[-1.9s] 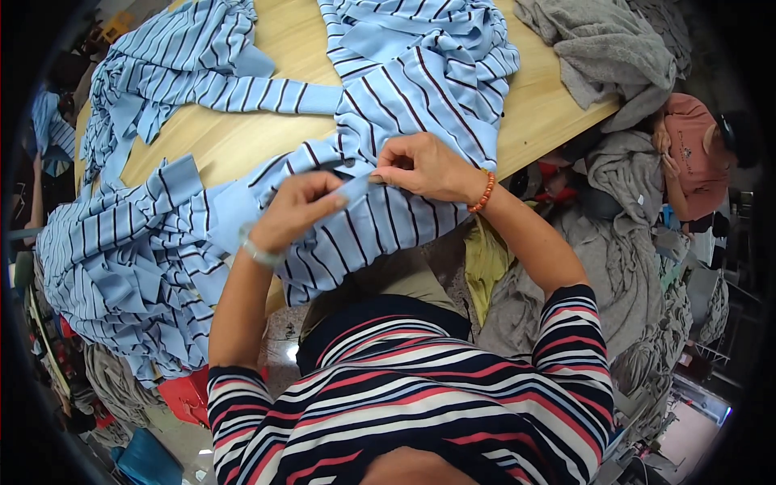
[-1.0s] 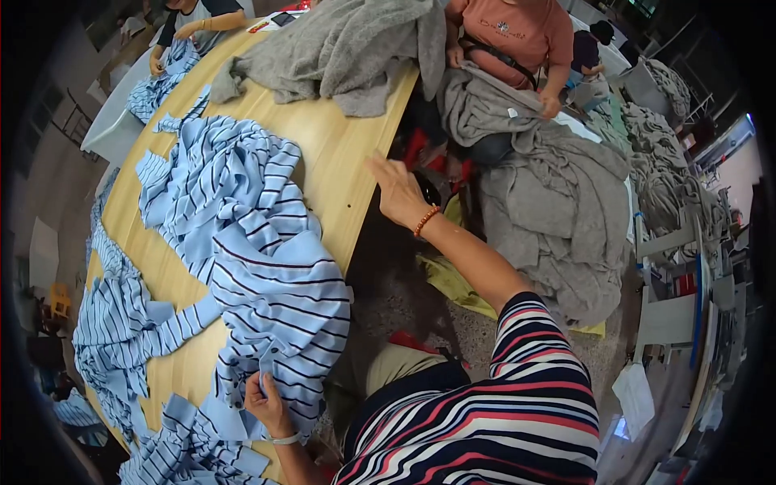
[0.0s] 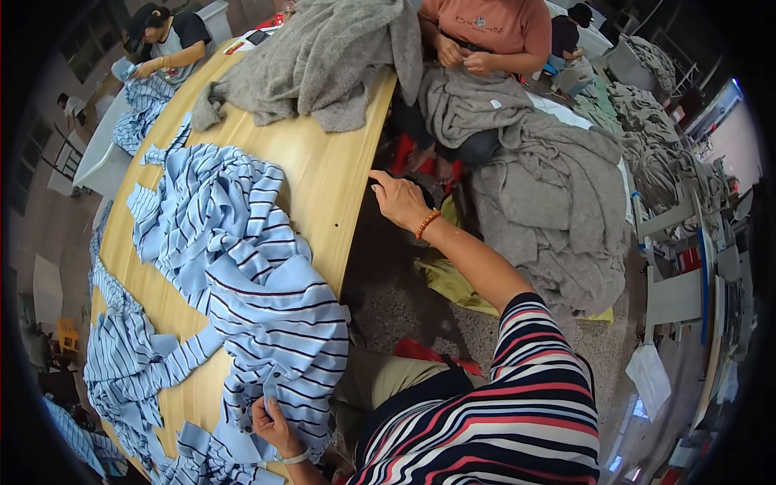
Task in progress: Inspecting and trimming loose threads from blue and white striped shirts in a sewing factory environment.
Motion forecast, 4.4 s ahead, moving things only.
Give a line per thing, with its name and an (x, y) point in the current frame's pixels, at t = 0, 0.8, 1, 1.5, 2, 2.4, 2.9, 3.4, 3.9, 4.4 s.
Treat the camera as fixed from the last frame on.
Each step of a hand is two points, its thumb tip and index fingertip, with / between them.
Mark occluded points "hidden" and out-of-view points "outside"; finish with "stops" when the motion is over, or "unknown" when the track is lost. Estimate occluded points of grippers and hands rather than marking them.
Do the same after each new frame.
light blue striped collared shirt: (281, 330) (280, 336) (280, 333) (269, 333) (278, 330) (272, 340) (267, 350) (252, 356) (257, 357) (266, 343)
left hand: (270, 399)/(272, 401) (269, 403)/(273, 405) (265, 394)/(272, 393) (295, 396)/(286, 393) (292, 400)/(290, 402) (295, 411)/(289, 412) (312, 409)/(304, 403) (269, 406)/(275, 393) (283, 409)/(282, 404) (294, 414)/(286, 404)
right hand: (377, 186)/(374, 173) (354, 172)/(354, 173) (329, 217)/(320, 215) (294, 397)/(283, 396) (291, 405)/(292, 397) (297, 415)/(290, 411) (318, 402)/(307, 401) (316, 400)/(305, 404) (298, 411)/(285, 412) (299, 406)/(290, 401)

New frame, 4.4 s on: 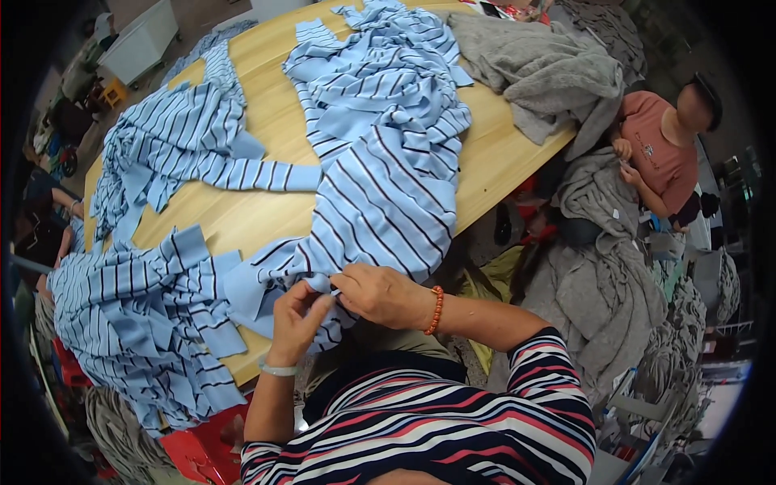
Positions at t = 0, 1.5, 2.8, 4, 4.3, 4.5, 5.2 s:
light blue striped collared shirt: (370, 224) (359, 237) (370, 234) (358, 228) (361, 221) (360, 223) (344, 234)
left hand: (332, 301)/(331, 287) (322, 335)/(322, 329) (304, 308)/(310, 305) (330, 305)/(322, 317) (328, 309)/(320, 321) (327, 309)/(318, 322) (302, 342)/(298, 338)
right hand: (346, 297)/(344, 287) (340, 324)/(323, 318) (324, 320)/(320, 312) (347, 303)/(337, 296) (347, 303)/(338, 304) (346, 303)/(338, 306) (336, 302)/(340, 298)

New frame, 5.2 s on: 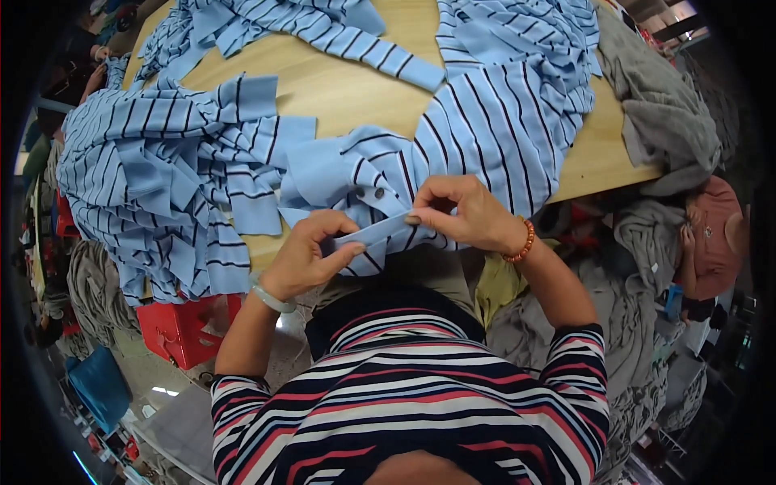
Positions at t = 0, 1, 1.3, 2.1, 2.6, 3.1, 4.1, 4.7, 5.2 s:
light blue striped collared shirt: (461, 152) (467, 165) (464, 163) (475, 162) (465, 165) (464, 162) (463, 155) (470, 164) (463, 165)
left hand: (362, 248)/(358, 242) (378, 245)/(388, 228) (355, 202)/(360, 207) (384, 219)/(378, 212) (393, 216)/(395, 214) (395, 204)/(398, 204) (394, 210)/(385, 218) (391, 220)/(379, 223) (391, 227)/(380, 229)
right hand: (419, 219)/(424, 216) (406, 248)/(404, 243) (401, 254)/(398, 245) (399, 262)/(391, 252) (407, 234)/(400, 227) (417, 221)/(406, 216) (408, 208)/(391, 198) (413, 214)/(398, 211) (414, 222)/(402, 225)

